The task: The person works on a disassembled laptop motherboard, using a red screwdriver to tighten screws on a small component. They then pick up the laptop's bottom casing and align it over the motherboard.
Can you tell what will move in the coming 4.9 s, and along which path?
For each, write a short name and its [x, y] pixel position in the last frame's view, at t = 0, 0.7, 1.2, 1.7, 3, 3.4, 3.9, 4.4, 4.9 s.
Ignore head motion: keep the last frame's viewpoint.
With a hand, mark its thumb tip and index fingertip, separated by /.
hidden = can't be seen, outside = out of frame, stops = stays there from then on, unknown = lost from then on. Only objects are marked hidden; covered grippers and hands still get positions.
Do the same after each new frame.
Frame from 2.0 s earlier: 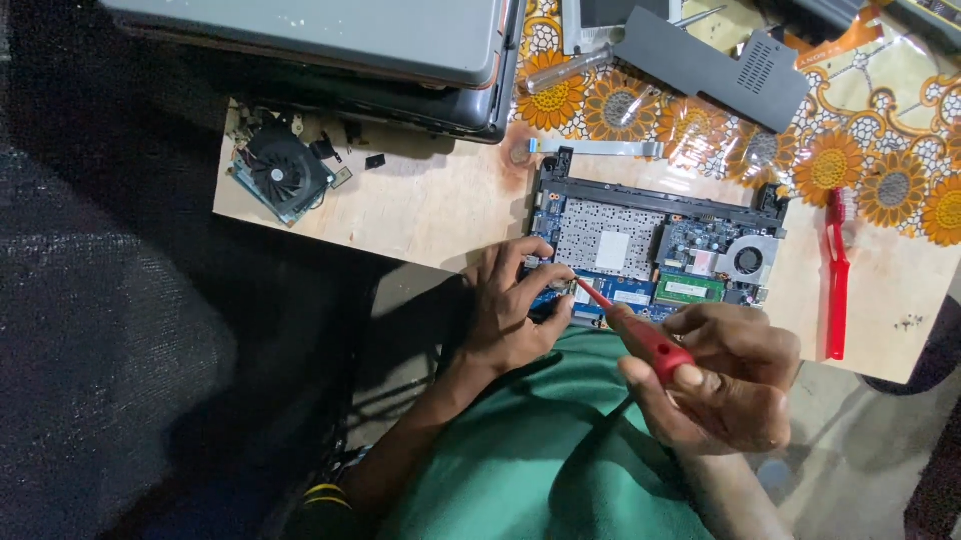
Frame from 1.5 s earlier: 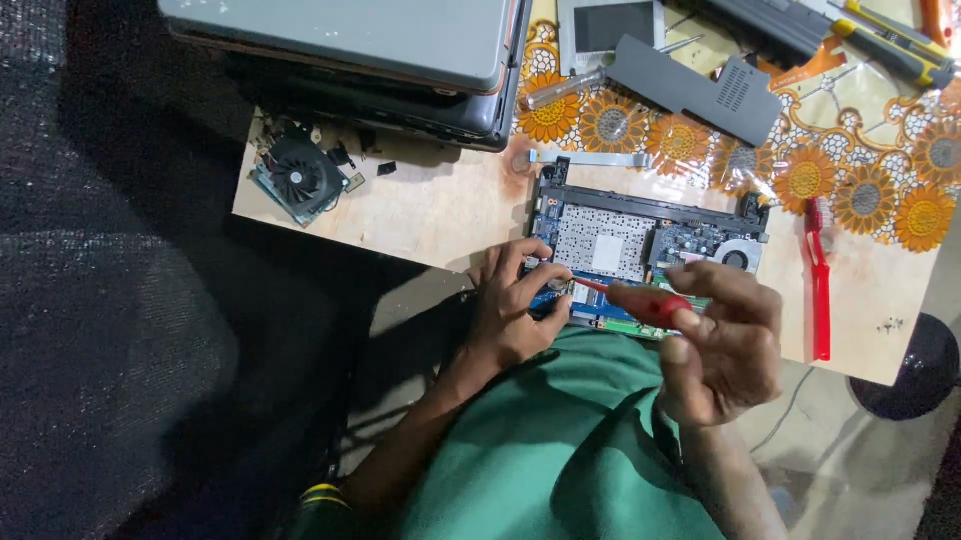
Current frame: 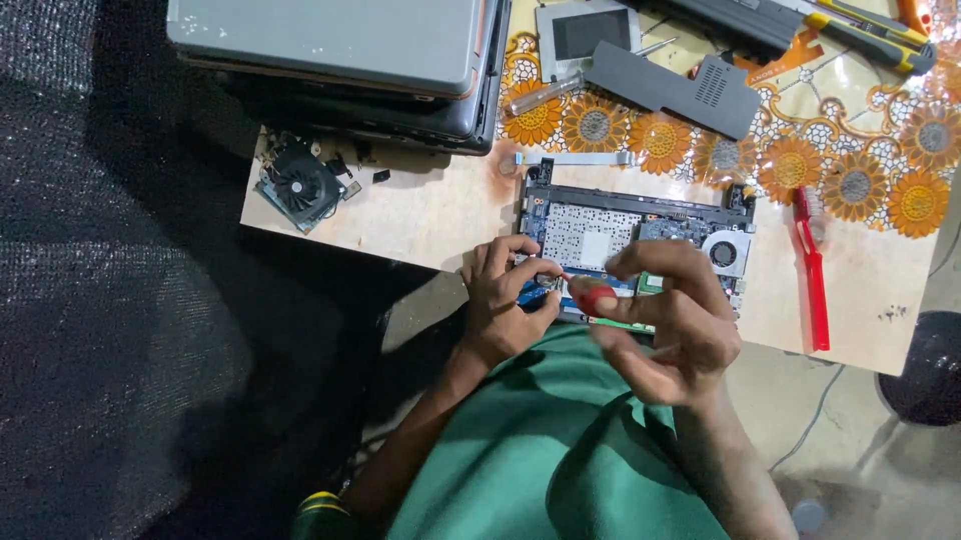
red screwdriver with tan grip: [586, 291] [589, 288] [590, 287] [598, 290] [591, 277] [598, 276] [586, 274] [590, 262] [585, 274]
right hand: [590, 317]/[608, 314] [583, 319]/[610, 308] [590, 318]/[612, 308] [589, 321]/[629, 320] [592, 314]/[616, 313] [600, 310]/[624, 309] [588, 315]/[604, 312] [615, 297]/[613, 294] [571, 304]/[612, 309]

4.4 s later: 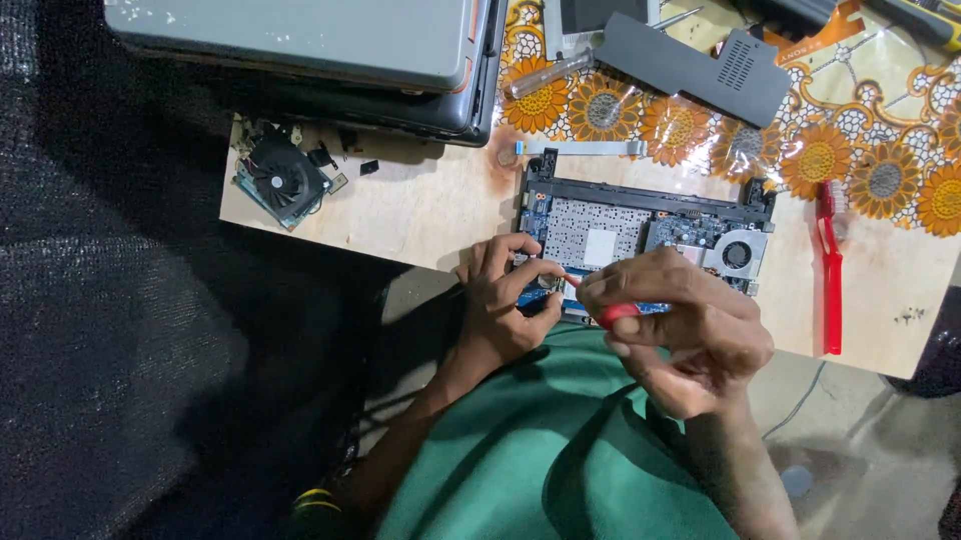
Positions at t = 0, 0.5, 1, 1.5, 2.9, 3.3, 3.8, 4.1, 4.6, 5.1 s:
red screwdriver with tan grip: [596, 297] [590, 307] [587, 313] [585, 317] [801, 245] [798, 238] [801, 230] stops
left hand: [554, 300]/[559, 277] [553, 299]/[559, 277] [555, 296]/[559, 276] [555, 296]/[559, 276] [501, 243]/[504, 236] [550, 244]/[525, 203] [551, 240]/[521, 189] [540, 236]/[514, 183] stops
right hand: [624, 341]/[621, 333] [574, 341]/[619, 348] [616, 363]/[606, 351] [591, 353]/[612, 362] [789, 297]/[812, 321] [779, 288]/[802, 307] [780, 277]/[806, 295] [780, 281]/[807, 296] stops

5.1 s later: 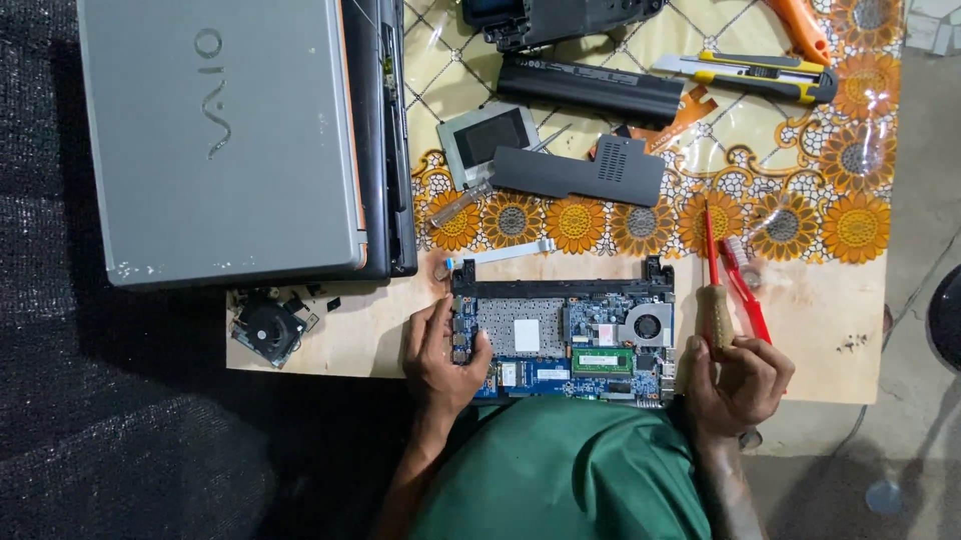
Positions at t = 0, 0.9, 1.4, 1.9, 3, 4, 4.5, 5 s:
open laptop base with blue motherboard: [563, 339] [563, 339] [563, 339] [563, 339] [564, 320] [564, 321] [568, 321] [566, 313]
left hand: [480, 332]/[449, 295] [479, 332]/[450, 296] [479, 329]/[449, 293] [480, 323]/[453, 289] [482, 311]/[453, 279] [484, 310]/[454, 279] [483, 307]/[452, 278] [480, 301]/[448, 268]
right hand: [701, 338]/[728, 348] [702, 338]/[728, 350] [701, 336]/[727, 347] [703, 339]/[731, 343] [645, 390]/[672, 359] [648, 384]/[670, 354] [657, 381]/[677, 359] [650, 374]/[663, 349]

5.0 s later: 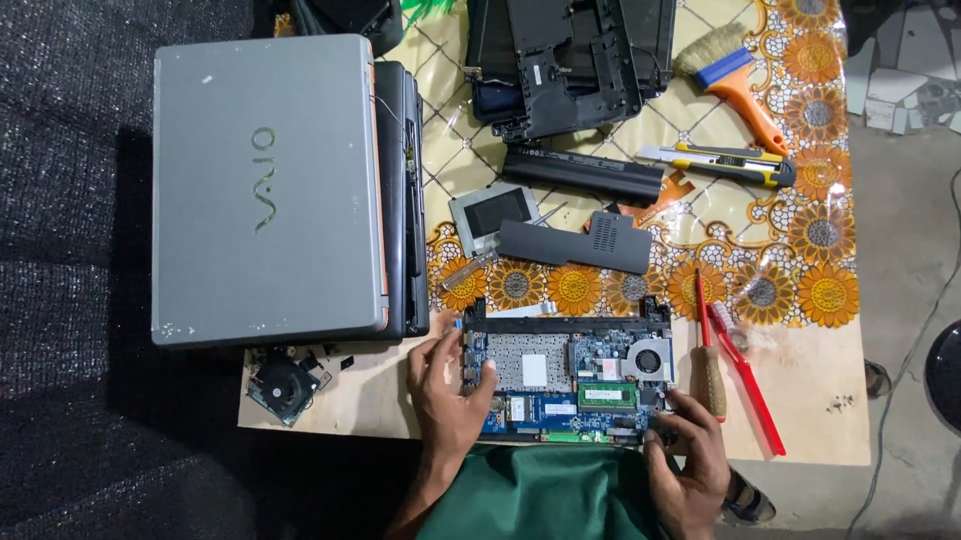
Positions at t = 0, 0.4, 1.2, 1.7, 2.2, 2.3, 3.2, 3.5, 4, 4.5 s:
black laptop bottom casing: [568, 60] [568, 60] [562, 38] [564, 9] [639, 215] [651, 227] [681, 267] [667, 274] [655, 300] [676, 406]
open laptop base with blue motherboard: [568, 376] [590, 388] stops
left hand: [486, 363]/[457, 332] [514, 219]/[509, 203] [512, 125]/[507, 133] [508, 129]/[504, 123] [526, 339]/[510, 300] [525, 356]/[516, 320] [533, 406]/[570, 383] [521, 405]/[569, 384] [556, 454]/[581, 424] outside/[746, 539]
right hand: [649, 436]/[661, 412] [643, 437]/[653, 412] [642, 433]/[643, 415] [634, 433]/[638, 412] [692, 391]/[727, 397] [707, 385]/[757, 396] [744, 403]/[732, 400] [745, 407]/[734, 398] [749, 414]/[746, 407] [793, 455]/[793, 433]

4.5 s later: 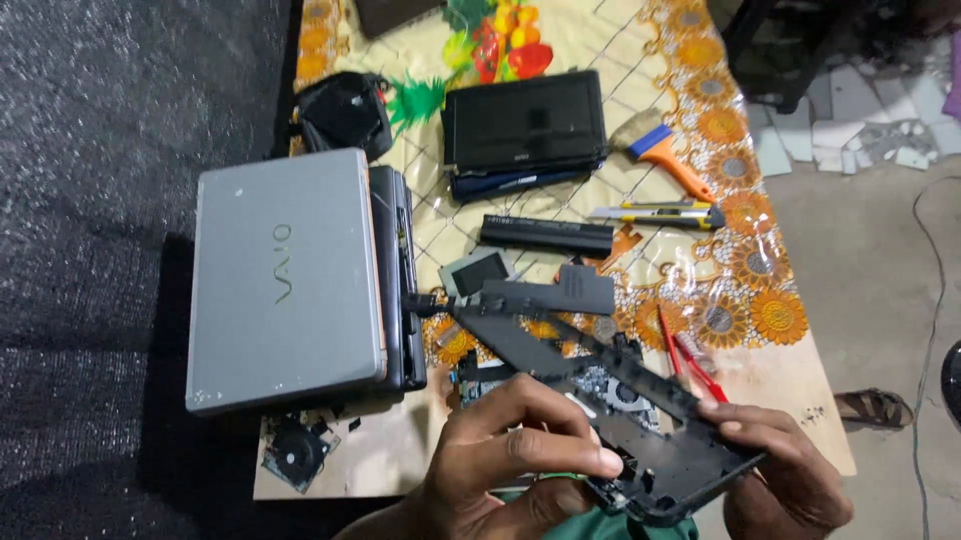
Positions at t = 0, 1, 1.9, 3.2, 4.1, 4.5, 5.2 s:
red screwdriver with tan grip: [674, 360] [674, 360] [675, 370] outside [626, 524] [624, 523] [619, 448]
black laptop bottom casing: [589, 390] [516, 466] [504, 486] [507, 503] [506, 513] [503, 522] [486, 512]
left hand: [575, 487]/[613, 455] [494, 363]/[502, 373] [513, 421]/[503, 424] [510, 417]/[508, 425] [516, 417]/[519, 429] [521, 416]/[526, 428] [494, 403]/[496, 416]
right hand: [730, 446]/[729, 428] [578, 459]/[569, 450] [661, 421]/[694, 386] outside outside/[670, 530] outside outside/[715, 488]

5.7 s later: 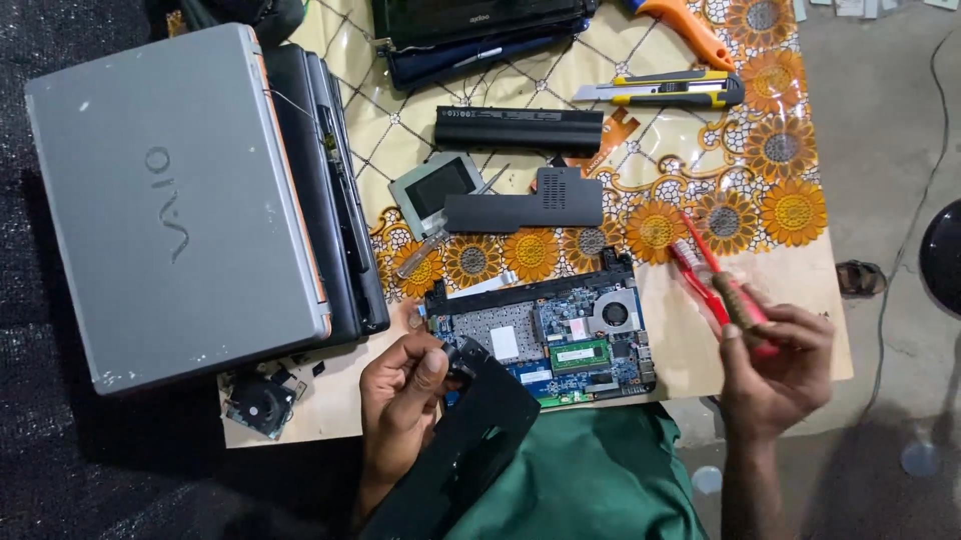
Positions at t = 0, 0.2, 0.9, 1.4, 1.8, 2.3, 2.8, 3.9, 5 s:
red screwdriver with tan grip: [724, 282] [687, 286] [677, 280] stops
black laptop bottom casing: [463, 457] [459, 457] [472, 444] [491, 449] [514, 424] [556, 383] [531, 362] [537, 345] [535, 337]
left hand: [439, 356]/[447, 360] [428, 355]/[440, 351] [456, 355]/[460, 367] [544, 312]/[553, 324] [481, 307]/[529, 328] [454, 401]/[439, 369] [456, 395]/[414, 358] [458, 392]/[427, 351] [459, 354]/[422, 316]
right hand: [731, 325]/[763, 328] [688, 334]/[716, 334] [665, 341]/[677, 331] [606, 414]/[609, 360] [642, 393]/[650, 347] [673, 382]/[684, 349] [632, 363]/[652, 321] [631, 347]/[640, 312] [623, 341]/[636, 302]

